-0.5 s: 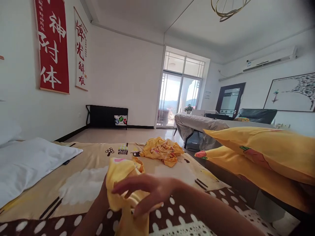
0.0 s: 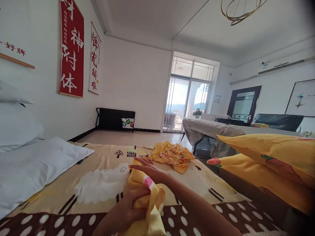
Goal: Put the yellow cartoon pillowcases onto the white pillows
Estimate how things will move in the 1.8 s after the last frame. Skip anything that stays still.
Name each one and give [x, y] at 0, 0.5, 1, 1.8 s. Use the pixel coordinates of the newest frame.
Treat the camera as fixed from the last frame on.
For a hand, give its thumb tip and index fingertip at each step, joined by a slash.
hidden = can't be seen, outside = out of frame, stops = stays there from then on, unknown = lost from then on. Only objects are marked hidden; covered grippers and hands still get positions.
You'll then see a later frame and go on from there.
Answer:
yellow rabbit-print pillowcase: [147, 200] [128, 194] [135, 214] [142, 207]
left hand: [149, 214]/[157, 197] [98, 171]/[97, 164] [114, 207]/[118, 192] [120, 180]/[117, 187]
right hand: [142, 179]/[135, 172] [171, 149]/[166, 147] [167, 184]/[164, 176] [183, 170]/[182, 168]

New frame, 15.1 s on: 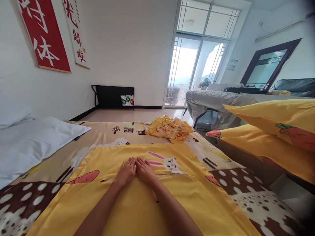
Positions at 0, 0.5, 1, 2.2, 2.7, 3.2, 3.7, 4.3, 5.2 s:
yellow rabbit-print pillowcase: [140, 193] [140, 193] [140, 193] [140, 193] [140, 193] [140, 193] [139, 187] [140, 197] [142, 190]
left hand: [135, 167]/[136, 160] [99, 156]/[98, 150] [130, 154]/[132, 147] unknown
right hand: [137, 166]/[135, 160] [176, 152]/[177, 146] [155, 152]/[155, 145] [195, 161]/[195, 154] [186, 189]/[181, 175] [171, 180]/[170, 172] [145, 190]/[142, 180] [147, 194]/[145, 194] [142, 214]/[145, 216]

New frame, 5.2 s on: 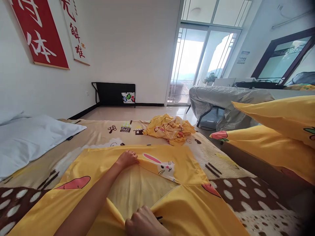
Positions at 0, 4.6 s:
white pillow: [32, 138] [245, 55]
right hand: [129, 231]/[133, 233] [158, 114]/[169, 102]

